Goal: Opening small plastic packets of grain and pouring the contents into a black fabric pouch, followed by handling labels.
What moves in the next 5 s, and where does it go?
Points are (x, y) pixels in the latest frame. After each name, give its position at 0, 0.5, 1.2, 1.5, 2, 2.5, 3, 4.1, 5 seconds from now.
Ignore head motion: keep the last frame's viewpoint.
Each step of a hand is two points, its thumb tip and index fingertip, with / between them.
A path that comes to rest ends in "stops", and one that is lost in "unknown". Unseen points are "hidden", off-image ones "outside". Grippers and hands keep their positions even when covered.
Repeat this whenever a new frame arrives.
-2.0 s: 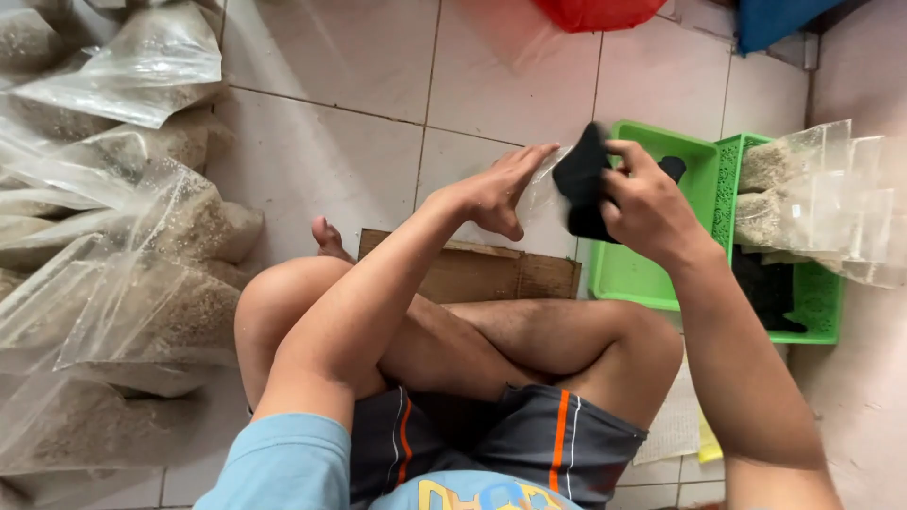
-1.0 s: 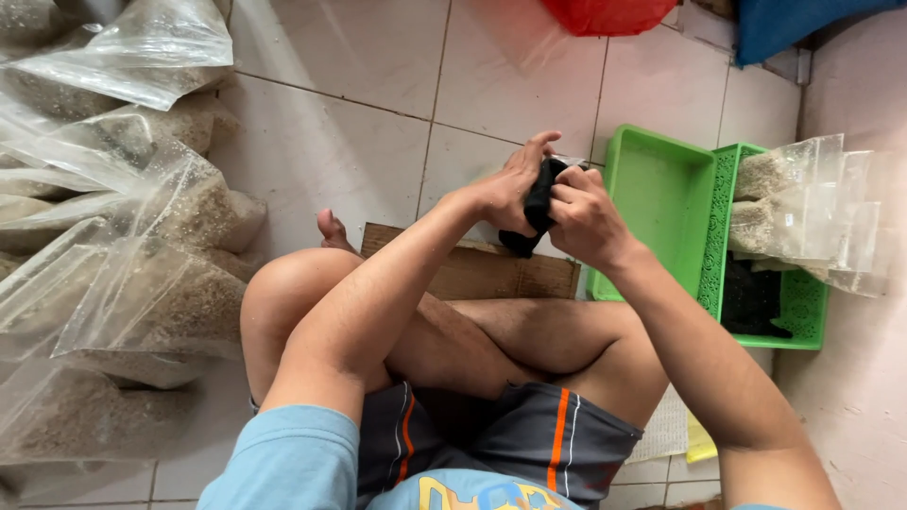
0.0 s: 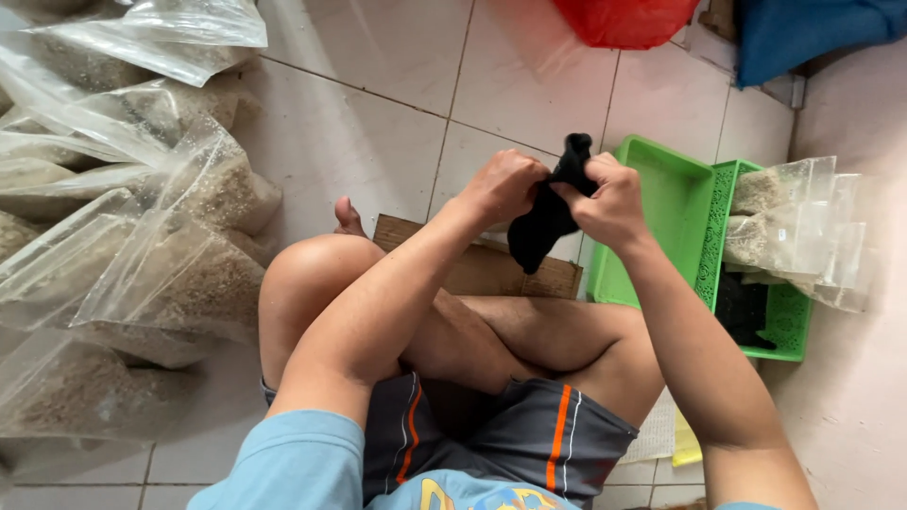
black cloth sock: (548, 213) (552, 215) (575, 208) (564, 202) (590, 217) (569, 243) (573, 241) (668, 223) (588, 243)
small clear grain packet: (551, 189) (546, 190) (547, 199) (540, 201) (549, 199) (535, 212) (535, 211) (560, 217) (549, 223)
left hand: (532, 191)/(533, 188) (531, 184)/(526, 192) (542, 179)/(547, 186) (543, 180)/(551, 187) (547, 176)/(553, 184) (549, 180)/(550, 186) (551, 177)/(544, 184) (573, 198)/(551, 180) (575, 190)/(551, 162)
right hand: (560, 190)/(572, 187) (570, 198)/(587, 206) (604, 200)/(607, 196) (574, 198)/(587, 200) (609, 214)/(617, 204) (584, 244)/(600, 231) (589, 240)/(593, 238) (718, 209)/(693, 189) (577, 225)/(587, 235)

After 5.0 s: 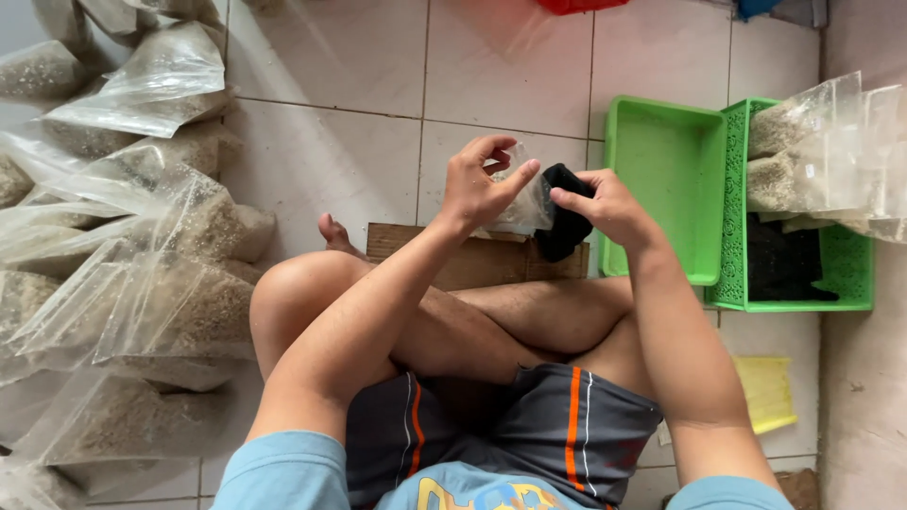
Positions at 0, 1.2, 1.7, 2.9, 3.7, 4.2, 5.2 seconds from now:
black cloth sock: (565, 215) (563, 223) (549, 225) (557, 220) (657, 186) (550, 205) (549, 207)
left hand: (537, 165)/(511, 140) (543, 177)/(529, 140) (533, 193)/(528, 151) (523, 165)/(533, 145) (527, 161)/(528, 163) (537, 160)/(534, 163) (527, 157)/(541, 134)
right hand: (550, 199)/(562, 207) (549, 209)/(556, 212) (536, 207)/(539, 211) (550, 200)/(567, 205) (718, 155)/(692, 145) (553, 191)/(558, 169) (550, 174)/(559, 172)

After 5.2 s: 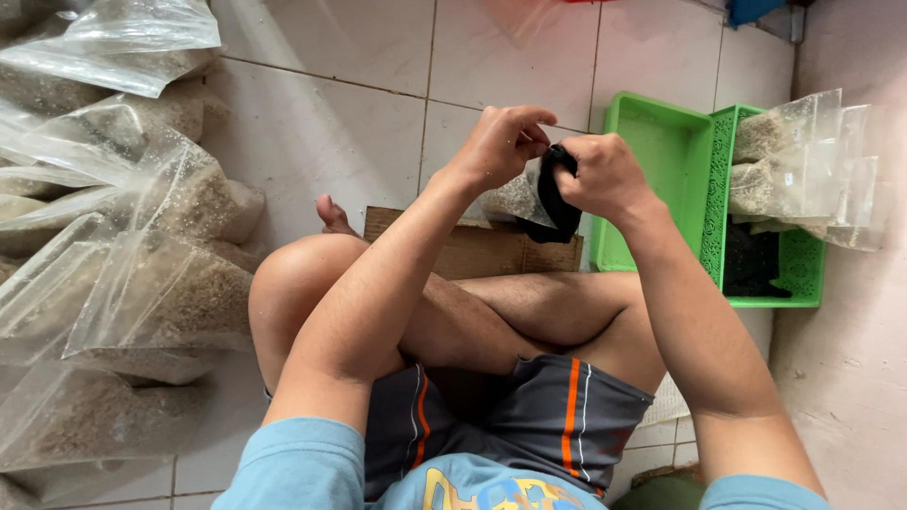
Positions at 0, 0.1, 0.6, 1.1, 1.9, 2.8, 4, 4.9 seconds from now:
black cloth sock: (556, 201) (556, 204) (558, 218) (559, 229) (559, 233) (564, 224) (608, 199) (630, 191)
small clear grain packet: (516, 195) (515, 196) (522, 195) (527, 197) (533, 196) (539, 190) (555, 177) (575, 178)
left hand: (539, 147)/(558, 125) (541, 151)/(555, 130) (536, 142)/(536, 125) (536, 143)/(545, 117) (552, 153)/(549, 129) (543, 147)/(535, 133) (552, 146)/(539, 129) (568, 194)/(586, 176)
right hand: (560, 168)/(570, 166) (563, 166)/(575, 166) (572, 191)/(579, 186) (584, 206)/(580, 200) (585, 213)/(587, 212) (605, 212)/(597, 211) (660, 174)/(661, 157) (634, 187)/(650, 155)

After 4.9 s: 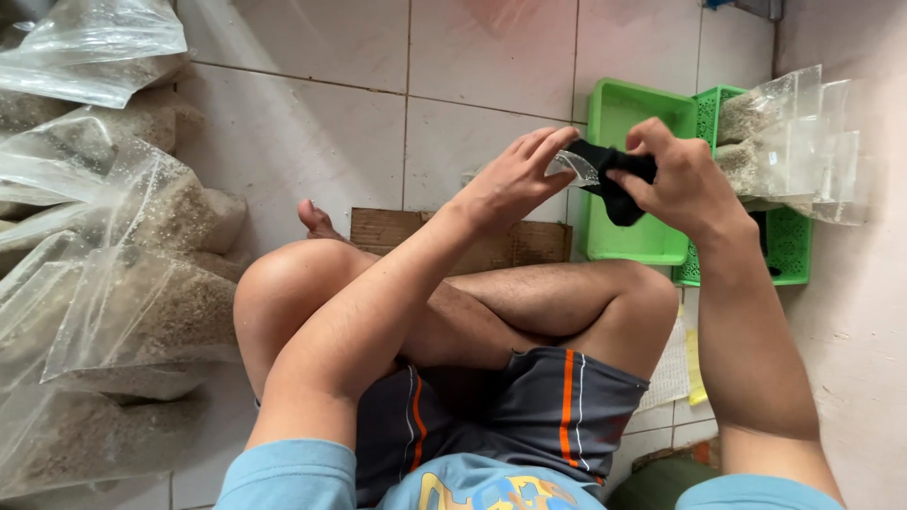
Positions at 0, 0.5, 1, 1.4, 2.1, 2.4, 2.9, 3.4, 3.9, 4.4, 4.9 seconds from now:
black cloth sock: (616, 180) (600, 212) (590, 212) (582, 223) (595, 215) (596, 219) (594, 214) (603, 203) (575, 193) (573, 182) (655, 107)
small clear grain packet: (560, 170) (545, 173) (534, 176) (541, 177) (546, 188) (548, 185) (553, 180) (545, 179) (537, 182) (533, 181) (531, 171)
left hand: (554, 186)/(571, 166) (546, 177)/(566, 177) (554, 197)/(559, 203) (551, 198)/(560, 186) (528, 173)/(547, 137) (528, 170)/(544, 133) (529, 167)/(542, 130) (532, 163)/(543, 141) (524, 161)/(542, 135) (505, 170)/(536, 135) (495, 148)/(516, 121)
right hand: (620, 176)/(634, 143) (601, 193)/(591, 188) (584, 188)/(602, 148) (581, 192)/(595, 158) (587, 188)/(600, 180) (599, 186)/(604, 192) (607, 184)/(605, 175) (598, 185)/(592, 170) (558, 163)/(566, 142) (579, 120)/(587, 114) (710, 54)/(737, 67)

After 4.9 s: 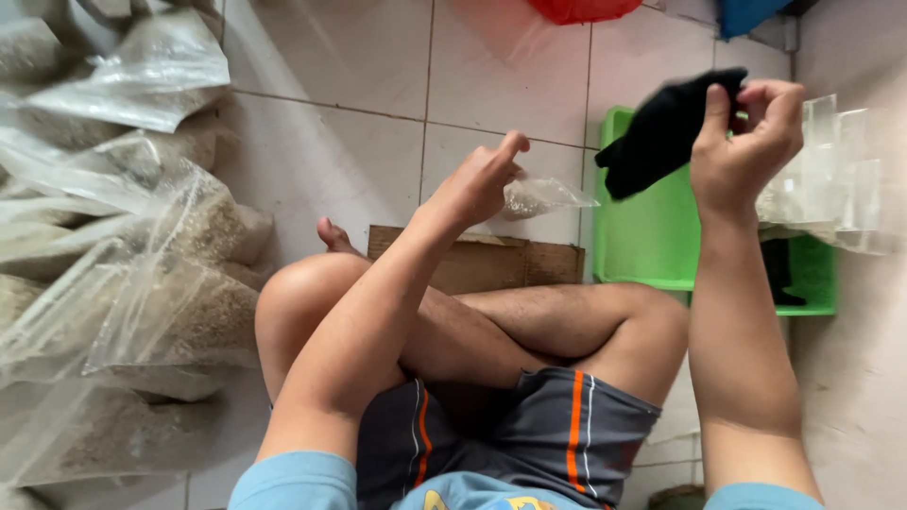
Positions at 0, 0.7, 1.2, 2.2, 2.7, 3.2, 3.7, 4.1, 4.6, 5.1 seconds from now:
black cloth sock: (662, 136) (529, 97) stops
small clear grain packet: (539, 197) (531, 200) (545, 179) (537, 189) stops
left hand: (504, 175)/(524, 150) (509, 187)/(524, 160) (504, 174)/(509, 141) (515, 183)/(532, 153) (523, 185)/(541, 155) (527, 181)/(535, 165) (530, 183)/(543, 172) (540, 181)/(541, 167) (537, 181)/(546, 171) (530, 182)/(544, 180)
right hand: (717, 84)/(744, 98) (560, 212)/(566, 207) (570, 188)/(577, 194) (556, 197)/(565, 192) (552, 194)/(552, 192) (546, 192)/(544, 189) (546, 187)/(545, 190) (541, 187)/(539, 185) (546, 196)/(550, 198) (543, 192)/(545, 191)

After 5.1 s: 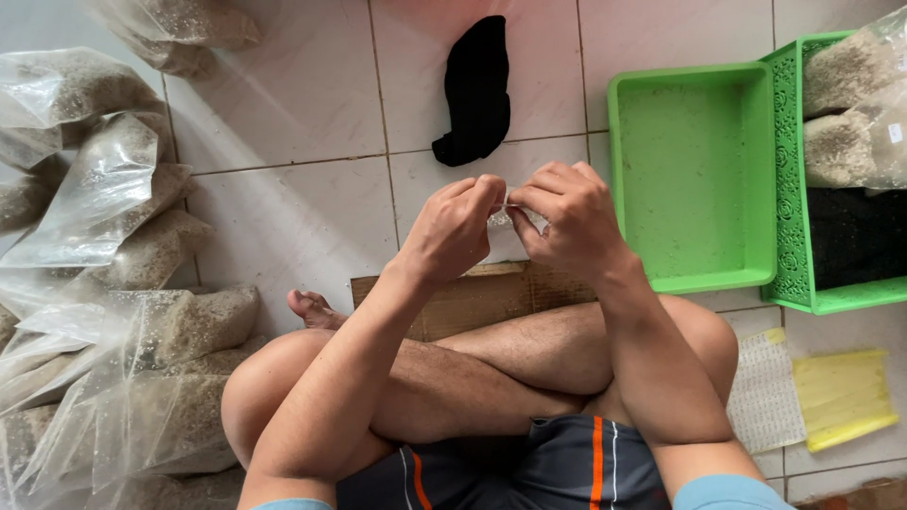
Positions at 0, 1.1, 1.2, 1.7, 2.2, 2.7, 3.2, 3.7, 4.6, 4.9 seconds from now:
small clear grain packet: (502, 211) (509, 212) (511, 213) (505, 212) (507, 209) (508, 206) (505, 204) (506, 204) (525, 213) (534, 214)
left hand: (488, 202)/(499, 201) (499, 201)/(505, 197) (501, 201)/(505, 201) (497, 201)/(498, 197) (499, 196)/(496, 194) (490, 198)/(493, 188) (490, 195)/(505, 181) (490, 193)/(501, 181) (511, 200)/(528, 197) (512, 204)/(535, 200)
right hand: (511, 206)/(511, 206) (516, 207)/(520, 207) (522, 210)/(525, 206) (519, 208)/(516, 205) (525, 205)/(532, 209) (542, 204)/(549, 210) (510, 198)/(513, 198) (502, 200)/(503, 199) (541, 216)/(549, 211) (538, 213)/(548, 211)

